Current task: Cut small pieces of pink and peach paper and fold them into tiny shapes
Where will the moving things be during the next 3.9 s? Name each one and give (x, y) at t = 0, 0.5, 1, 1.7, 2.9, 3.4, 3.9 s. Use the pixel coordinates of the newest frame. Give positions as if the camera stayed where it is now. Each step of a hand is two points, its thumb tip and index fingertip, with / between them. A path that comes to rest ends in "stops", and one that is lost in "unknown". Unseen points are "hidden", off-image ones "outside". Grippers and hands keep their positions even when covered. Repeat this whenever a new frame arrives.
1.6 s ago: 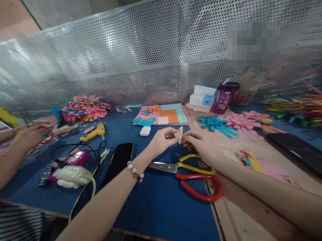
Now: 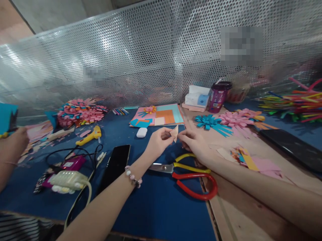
left hand: (176, 137)/(175, 134) (177, 137)/(177, 134) (177, 137)/(177, 134) (176, 139)/(178, 136) (174, 138)/(174, 133) (174, 137)/(171, 130) (177, 137)/(170, 128)
right hand: (179, 135)/(180, 139) (178, 135)/(180, 138) (179, 137)/(181, 138) (178, 132)/(182, 143) (176, 137)/(180, 145) (175, 140)/(176, 145) (178, 135)/(176, 138)

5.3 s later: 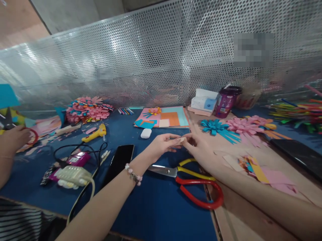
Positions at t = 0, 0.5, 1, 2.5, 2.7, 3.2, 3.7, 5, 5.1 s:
right hand: (183, 140)/(182, 141) (183, 140)/(182, 140) (185, 139)/(183, 140) (184, 145)/(176, 140) (184, 146)/(175, 141) (183, 139)/(183, 139) (182, 140)/(181, 142) stops

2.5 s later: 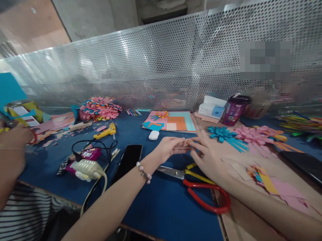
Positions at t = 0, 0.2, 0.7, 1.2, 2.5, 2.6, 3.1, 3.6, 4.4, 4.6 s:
left hand: (186, 140)/(188, 142) (187, 142)/(189, 142) (190, 145)/(190, 143) (190, 142)/(191, 142) (189, 142)/(189, 142) (190, 143)/(189, 143) (192, 146)/(191, 147) stops
right hand: (192, 149)/(185, 144) (192, 150)/(184, 144) (191, 143)/(191, 143) (191, 144)/(189, 146) (190, 143)/(188, 145) (190, 142)/(189, 144) (194, 144)/(191, 144) stops

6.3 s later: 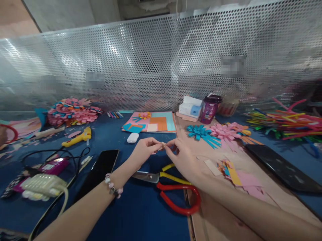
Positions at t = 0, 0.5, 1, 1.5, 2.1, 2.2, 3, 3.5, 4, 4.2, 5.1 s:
left hand: (163, 145)/(163, 145) (163, 144)/(163, 145) (161, 142)/(162, 144) (161, 141)/(162, 146) (161, 141)/(163, 142) (161, 141)/(163, 143) (163, 147)/(164, 149) (162, 148)/(162, 151) (160, 153)/(161, 155) (158, 149)/(160, 150) (159, 148)/(162, 150)
right hand: (168, 146)/(166, 148) (169, 146)/(165, 146) (168, 150)/(161, 147) (167, 151)/(160, 147) (171, 142)/(170, 138) (170, 142)/(168, 142) (168, 142)/(166, 147) (165, 144)/(165, 149) (164, 147)/(163, 151) (162, 150)/(160, 144) (164, 147)/(161, 148)

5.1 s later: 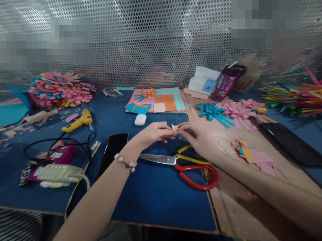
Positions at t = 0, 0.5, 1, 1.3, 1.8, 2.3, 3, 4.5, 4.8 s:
right hand: (182, 131)/(178, 132) (181, 132)/(178, 132) (180, 132)/(176, 132) (180, 132)/(177, 131) (180, 131)/(178, 133) (180, 131)/(179, 133) (180, 130)/(178, 134) (180, 129)/(180, 135) (180, 130)/(182, 137)

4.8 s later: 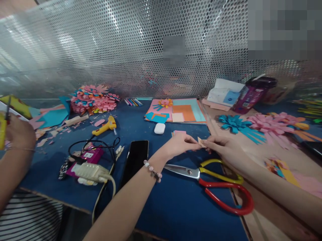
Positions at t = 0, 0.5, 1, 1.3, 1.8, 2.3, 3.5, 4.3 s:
right hand: (204, 142)/(206, 150) (202, 144)/(200, 148) (203, 143)/(200, 145) (203, 144)/(199, 145) (206, 142)/(200, 143) (205, 142)/(200, 143) (206, 143)/(204, 145) (207, 149)/(200, 142)

